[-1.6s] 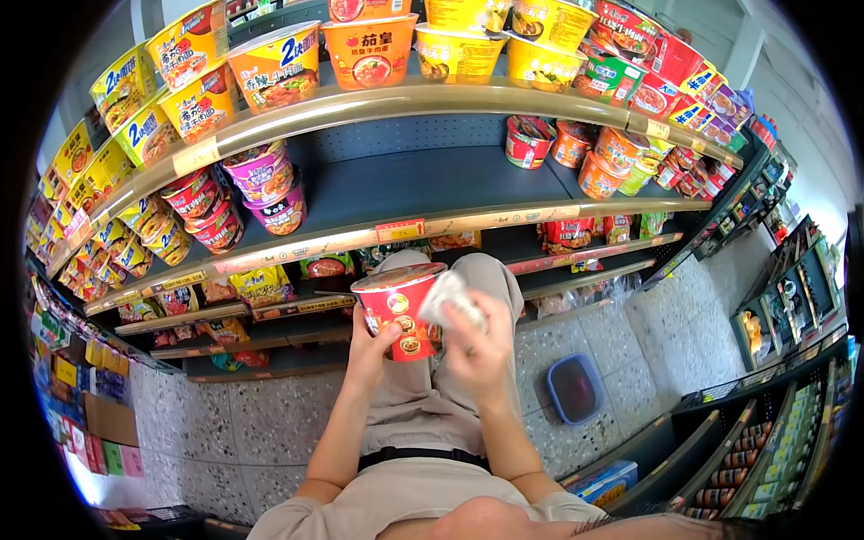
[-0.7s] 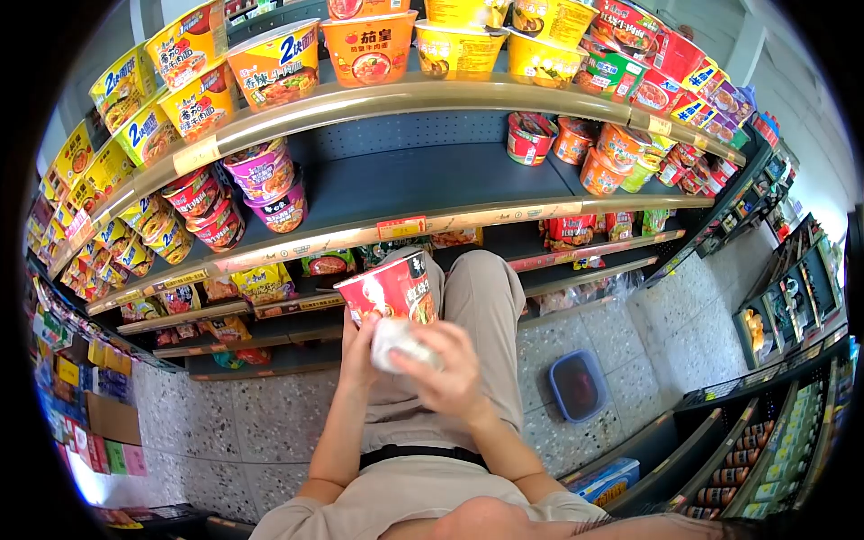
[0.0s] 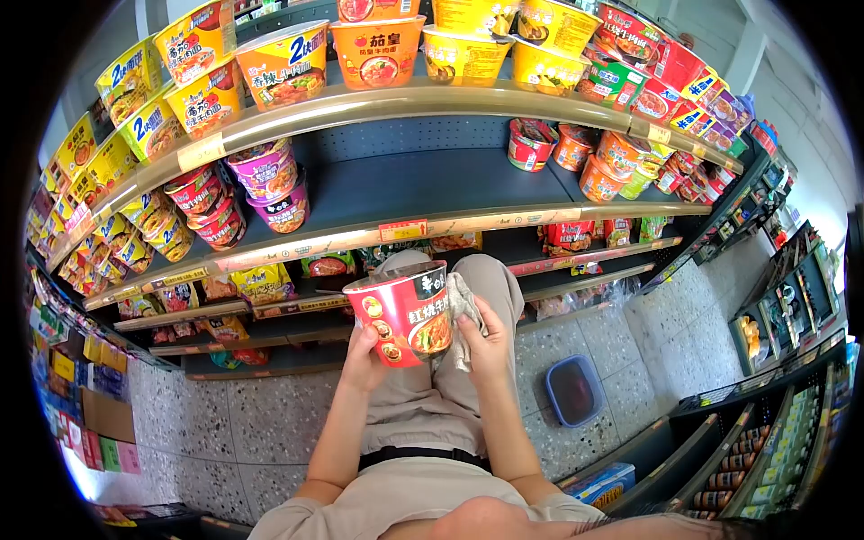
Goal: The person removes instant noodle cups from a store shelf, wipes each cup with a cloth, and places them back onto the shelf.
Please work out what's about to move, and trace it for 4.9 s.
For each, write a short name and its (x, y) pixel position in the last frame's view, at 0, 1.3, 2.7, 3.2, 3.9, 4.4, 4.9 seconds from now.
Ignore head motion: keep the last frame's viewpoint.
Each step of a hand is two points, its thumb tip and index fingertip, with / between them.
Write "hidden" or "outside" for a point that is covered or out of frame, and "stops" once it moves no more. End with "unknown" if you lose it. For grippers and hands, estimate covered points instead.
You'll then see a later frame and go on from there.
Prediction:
red instant noodle cup: (402, 316) (405, 303) (395, 306) (386, 298) (410, 311) (416, 303) (402, 304)
white wiping cloth: (462, 313) (417, 321) (480, 294) (404, 340) (470, 318) (479, 313) (451, 313)
left hand: (370, 329)/(384, 300) (398, 324)/(385, 295) (377, 324)/(370, 295) (376, 315)/(364, 293) (386, 335)/(387, 295) (382, 321)/(382, 288) (391, 330)/(376, 295)
right hand: (459, 318)/(461, 298) (431, 346)/(416, 330) (479, 318)/(482, 295) (420, 364)/(402, 347) (467, 319)/(469, 296) (476, 325)/(482, 301) (453, 342)/(452, 319)

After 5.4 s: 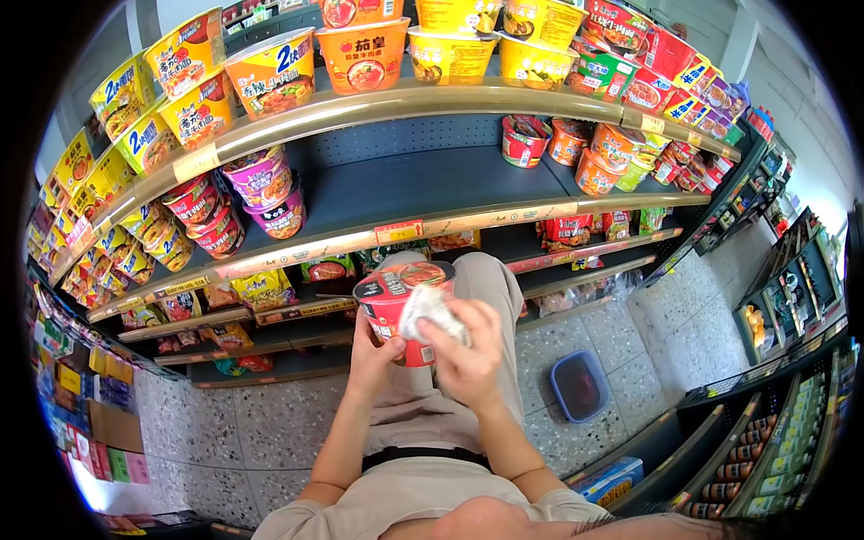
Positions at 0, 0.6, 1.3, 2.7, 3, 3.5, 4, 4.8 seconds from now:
white wiping cloth: (428, 313) (391, 348) (418, 334) (463, 312) (447, 315) (403, 329) (436, 318) (468, 301)
left hand: (401, 337)/(382, 298) (384, 320)/(382, 301) (379, 318)/(370, 297) (354, 316)/(376, 291) (360, 332)/(372, 296) (378, 325)/(378, 299) (367, 324)/(375, 295) (382, 317)/(386, 286)
right hand: (441, 339)/(426, 321) (415, 368)/(391, 358) (432, 357)/(418, 344) (463, 331)/(466, 309) (452, 339)/(451, 317) (423, 354)/(401, 337) (449, 349)/(436, 328) (465, 298)/(466, 279)

